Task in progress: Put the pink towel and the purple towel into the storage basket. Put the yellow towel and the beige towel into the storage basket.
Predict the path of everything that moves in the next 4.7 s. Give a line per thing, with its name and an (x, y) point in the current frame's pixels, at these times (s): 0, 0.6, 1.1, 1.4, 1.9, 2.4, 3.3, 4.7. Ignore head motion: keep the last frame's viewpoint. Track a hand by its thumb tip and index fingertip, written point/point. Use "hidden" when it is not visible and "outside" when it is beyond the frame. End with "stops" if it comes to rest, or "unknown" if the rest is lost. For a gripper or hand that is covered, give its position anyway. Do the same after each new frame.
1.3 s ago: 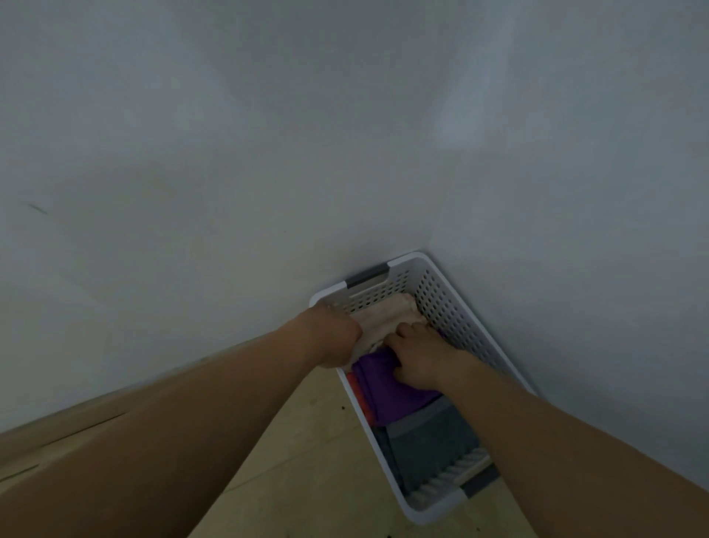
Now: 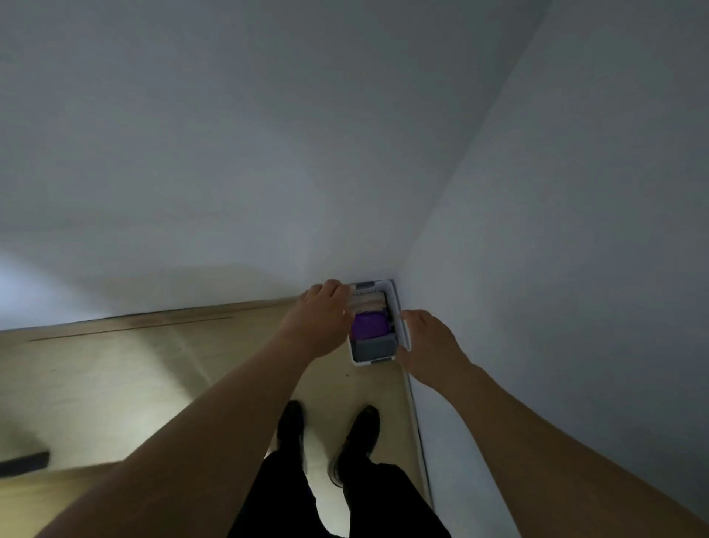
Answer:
left hand: (350, 308)/(347, 284) (207, 520)/(197, 482) outside outside outside outside unknown
right hand: (395, 345)/(401, 309) outside/(277, 479) outside outside outside outside unknown

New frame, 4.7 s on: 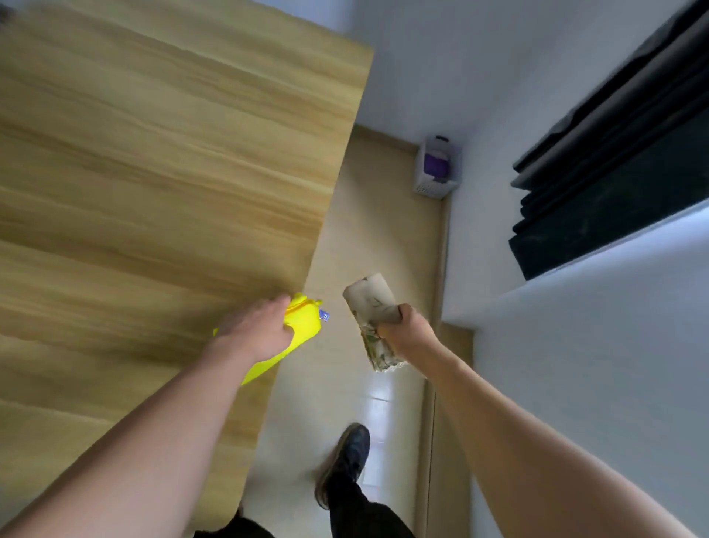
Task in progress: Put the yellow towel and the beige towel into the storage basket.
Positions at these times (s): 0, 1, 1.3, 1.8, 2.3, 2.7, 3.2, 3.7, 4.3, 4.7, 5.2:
yellow towel: (281, 335) (433, 174) (431, 129) (452, 74) (457, 37) (478, 42) (445, 143) (438, 162) (434, 174) stops
beige leaf-patterned towel: (376, 321) (503, 196) (499, 151) (505, 104) (503, 69) (512, 73) (462, 157) (461, 161) (461, 165) (453, 153) (436, 149)
left hand: (284, 322)/(285, 304) (439, 146)/(441, 142) (434, 101)/(434, 99) (458, 49)/(455, 55) (461, 19)/(459, 22) (479, 29)/(478, 34) (444, 137)/(448, 138) (442, 158)/(446, 158) (437, 173)/(439, 173) (433, 139)/(435, 141) (426, 133)/(428, 135)
right hand: (383, 326)/(386, 318) (517, 196)/(511, 196) (511, 152)/(506, 151) (515, 96)/(509, 104) (513, 59)/(509, 71) (517, 69)/(515, 73) (463, 156)/(463, 160) (465, 161)/(464, 163) (465, 164)/(464, 166) (454, 149)/(452, 155) (434, 148)/(431, 148)

